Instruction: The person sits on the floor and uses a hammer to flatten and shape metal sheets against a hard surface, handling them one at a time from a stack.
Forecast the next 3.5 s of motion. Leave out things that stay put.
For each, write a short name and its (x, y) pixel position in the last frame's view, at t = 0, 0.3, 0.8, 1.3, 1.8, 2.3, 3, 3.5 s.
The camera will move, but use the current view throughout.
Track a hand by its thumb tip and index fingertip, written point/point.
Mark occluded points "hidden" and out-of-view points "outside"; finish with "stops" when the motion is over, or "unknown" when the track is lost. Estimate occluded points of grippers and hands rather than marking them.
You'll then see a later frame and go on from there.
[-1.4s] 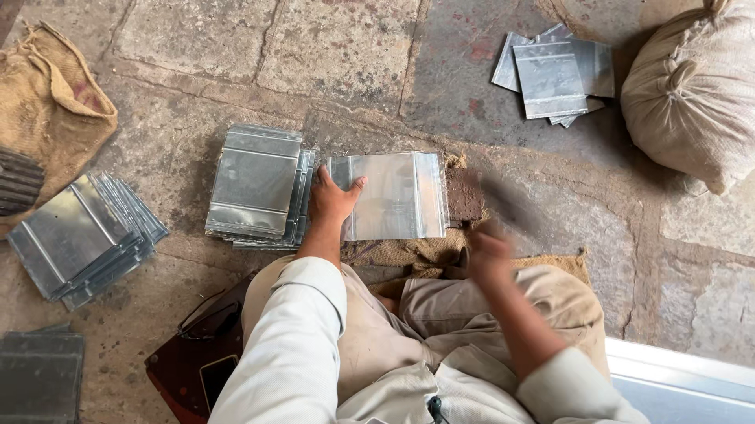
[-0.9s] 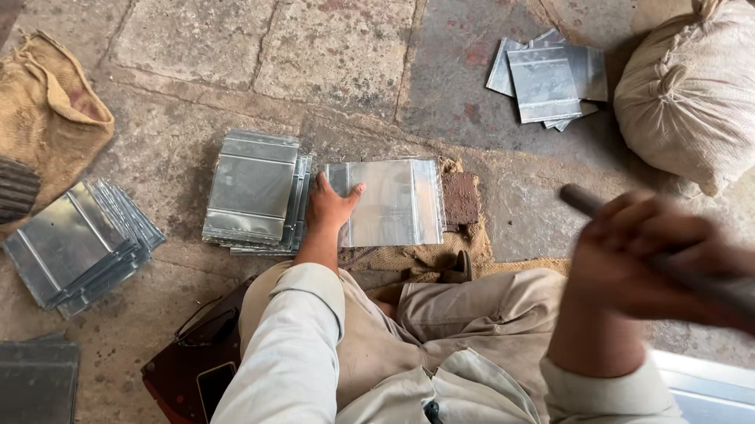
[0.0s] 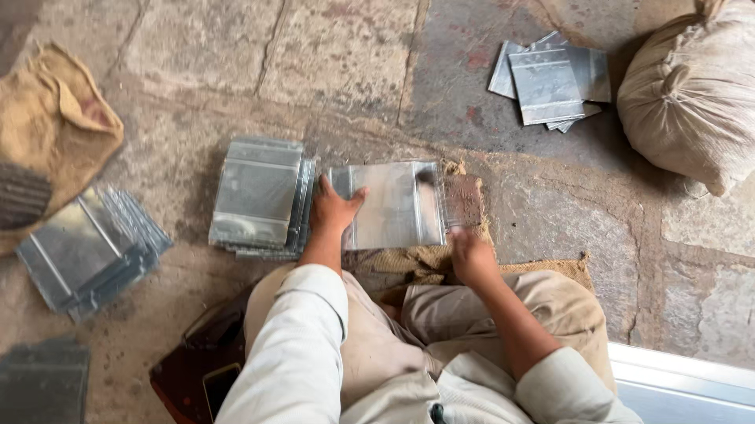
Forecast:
hammer: (449, 212) (646, 189) (468, 170) (454, 192) (657, 234) (501, 127) (474, 140) (467, 182)
right hand: (457, 233)/(458, 241) (628, 195)/(582, 199) (489, 203)/(477, 226) (472, 217)/(467, 223) (587, 228)/(561, 204) (500, 183)/(489, 183) (485, 192)/(477, 188) (470, 217)/(468, 221)

